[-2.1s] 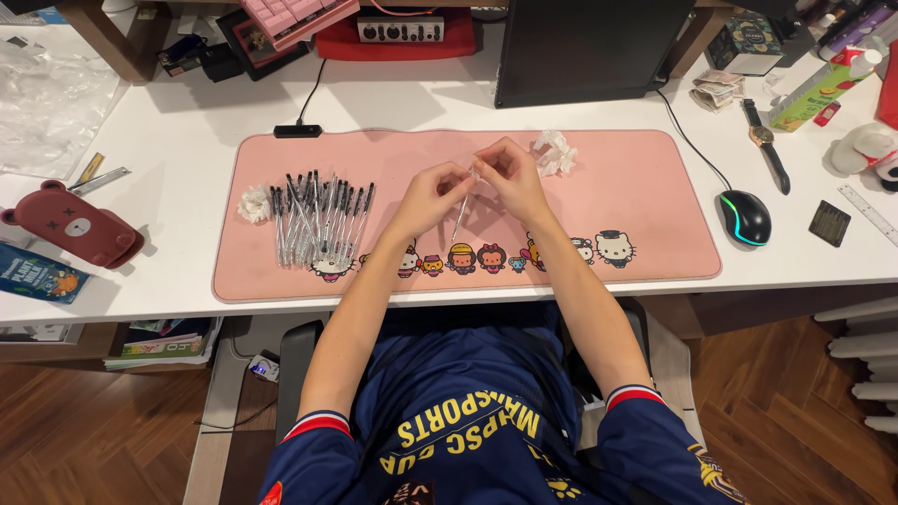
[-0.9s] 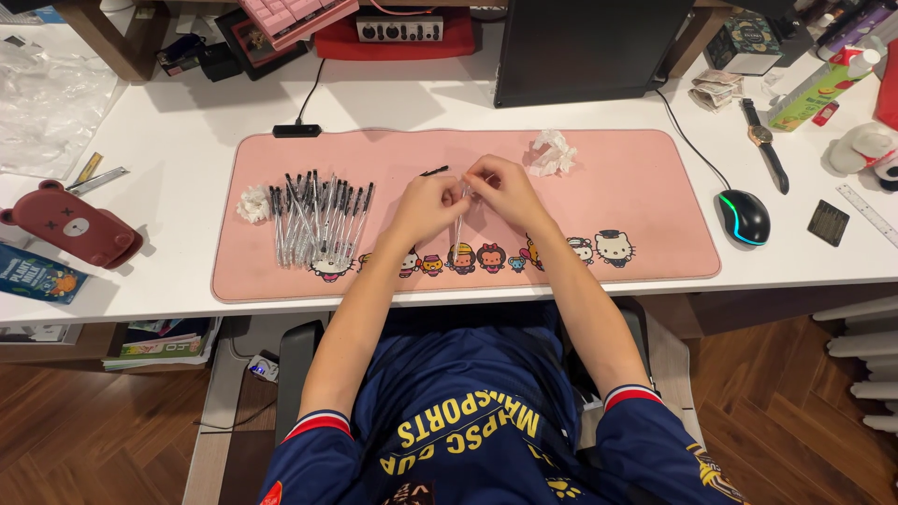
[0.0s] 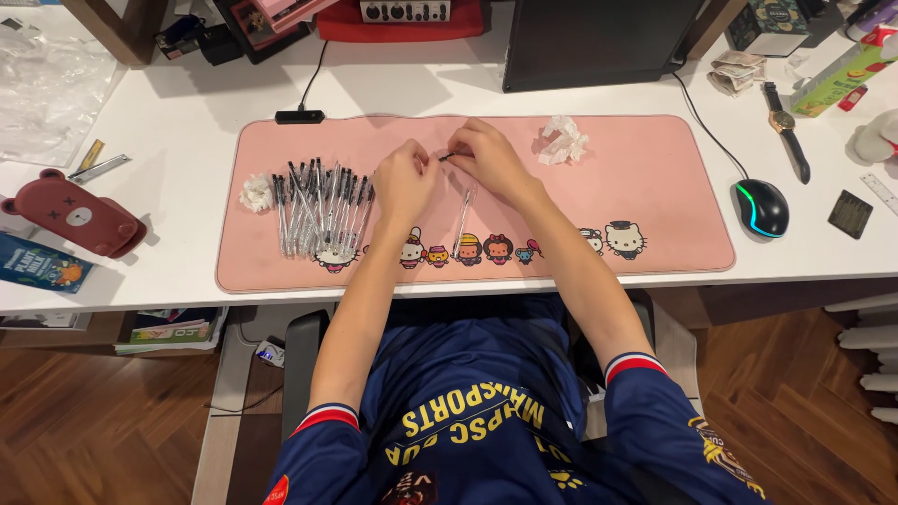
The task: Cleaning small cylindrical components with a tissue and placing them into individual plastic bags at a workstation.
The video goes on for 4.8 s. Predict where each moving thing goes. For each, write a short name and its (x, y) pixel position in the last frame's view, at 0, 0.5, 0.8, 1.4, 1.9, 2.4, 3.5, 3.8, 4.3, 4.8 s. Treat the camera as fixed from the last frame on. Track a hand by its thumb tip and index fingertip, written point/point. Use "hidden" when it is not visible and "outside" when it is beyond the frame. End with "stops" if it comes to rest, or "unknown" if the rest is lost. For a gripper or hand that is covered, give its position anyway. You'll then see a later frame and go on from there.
pen cap with black clip: (445, 157) (455, 156) (456, 144) (476, 123) hidden hidden (469, 121) (485, 128) (473, 134) (470, 139)
crumpled white tissue: (561, 140) (561, 140) (554, 139) (492, 115) (480, 128) (481, 134) (481, 133) (480, 145) (485, 157) (478, 177)
left hand: (433, 159)/(425, 165) (449, 163)/(451, 160) (451, 156)/(451, 152) (473, 133)/(471, 126) (476, 147)/(475, 140) (479, 150)/(479, 144) (461, 136)/(457, 132) (472, 143)/(469, 146) (476, 154)/(475, 158) (468, 149)/(470, 147)
right hand: (452, 162)/(451, 151) (466, 149)/(470, 144) (547, 147)/(554, 135) (488, 117)/(491, 101) (488, 128)/(490, 117) (482, 132)/(482, 128) (488, 131)/(490, 122) (473, 139)/(473, 136) (476, 148)/(474, 145) (468, 175)/(464, 174)

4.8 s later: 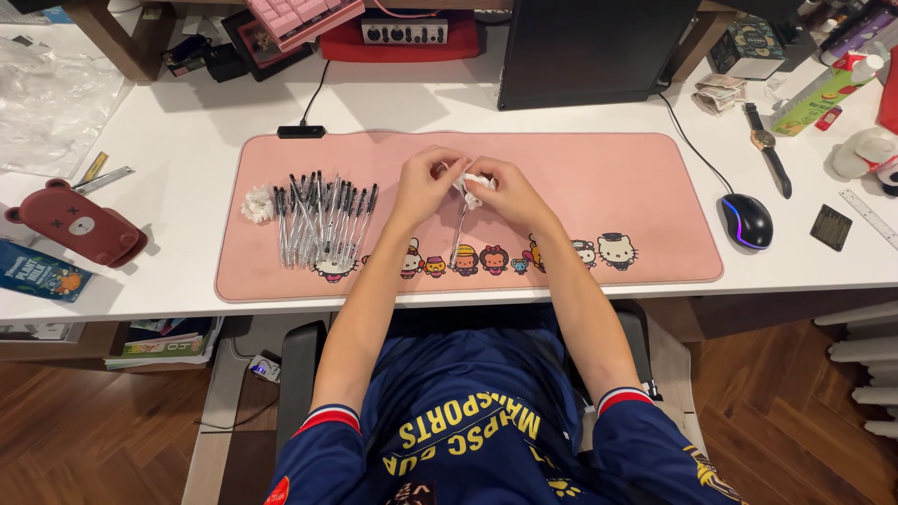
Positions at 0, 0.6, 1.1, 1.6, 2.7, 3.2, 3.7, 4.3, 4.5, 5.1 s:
clear pen barrel: (457, 234) (457, 234) (457, 234) (457, 234) (457, 234) (456, 236) (450, 211) (462, 182) (462, 181) (468, 175)
pen cap with black clip: (467, 153) (464, 159) (466, 164) (479, 159) (469, 171) (502, 154) (507, 143) (504, 144) (502, 145) (497, 150)
crumpled white tissue: (476, 188) (480, 154) (482, 163) (493, 151) (564, 144) stops
left hand: (465, 163)/(468, 160) (458, 154)/(456, 151) (469, 164)/(467, 157) (470, 166)/(468, 159) (469, 171)/(466, 158) (480, 213)/(452, 213) (474, 180)/(473, 184) (475, 181)/(477, 170) stops
right hand: (465, 187)/(461, 186) (476, 159)/(474, 145) (476, 163)/(475, 160) (489, 148)/(487, 144) (465, 185)/(467, 163) (511, 140)/(512, 130) (522, 130)/(523, 123) (519, 131)/(520, 122) (517, 133)/(517, 123) (509, 137)/(511, 126)

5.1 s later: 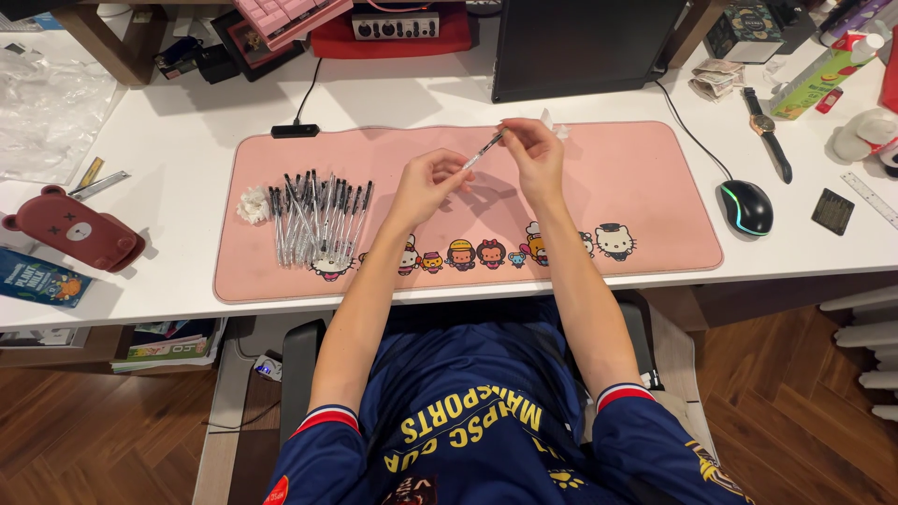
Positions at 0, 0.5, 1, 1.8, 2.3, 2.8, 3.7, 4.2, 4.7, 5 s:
clear pen barrel: (462, 170) (460, 170) (458, 168) (473, 157) (476, 160) (478, 157) (473, 146) (432, 133) (466, 173) (450, 142)
pen cap with black clip: (491, 143) (478, 147) (470, 150) (493, 131) (496, 134) (500, 132) (503, 136) (463, 150) (440, 193) (423, 127)
left hand: (470, 175)/(471, 162) (469, 174)/(470, 160) (470, 169)/(467, 156) (468, 169)/(471, 162) (473, 173)/(473, 167) (474, 175)/(471, 167) (466, 158)/(461, 144) (432, 132)/(437, 128) (466, 165)/(471, 153) (445, 142)/(451, 134)
right hand: (503, 130)/(505, 119) (488, 139)/(486, 128) (468, 155)/(471, 127) (490, 136)/(503, 111) (493, 135)/(510, 111) (488, 139)/(506, 111) (494, 136)/(506, 119) (466, 161)/(473, 152) (487, 143)/(483, 146) (476, 152)/(481, 155)

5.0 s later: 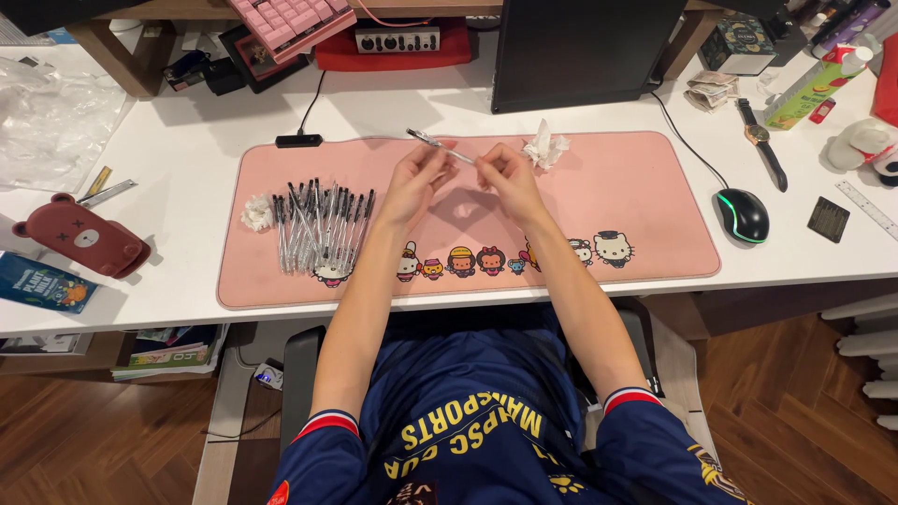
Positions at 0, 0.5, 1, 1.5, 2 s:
clear pen barrel: (449, 151) (449, 165) (454, 169) (452, 165) (368, 178)
pen cap with black clip: (422, 137) (429, 137) (434, 136) (435, 131) (368, 157)
left hand: (444, 152)/(450, 144) (440, 148)/(420, 117) (447, 152)/(444, 133) (451, 156)/(446, 134) (376, 184)/(364, 160)
right hand: (475, 161)/(479, 164) (457, 184)/(461, 184) (456, 186)/(461, 184) (454, 188)/(458, 186) (443, 199)/(439, 196)

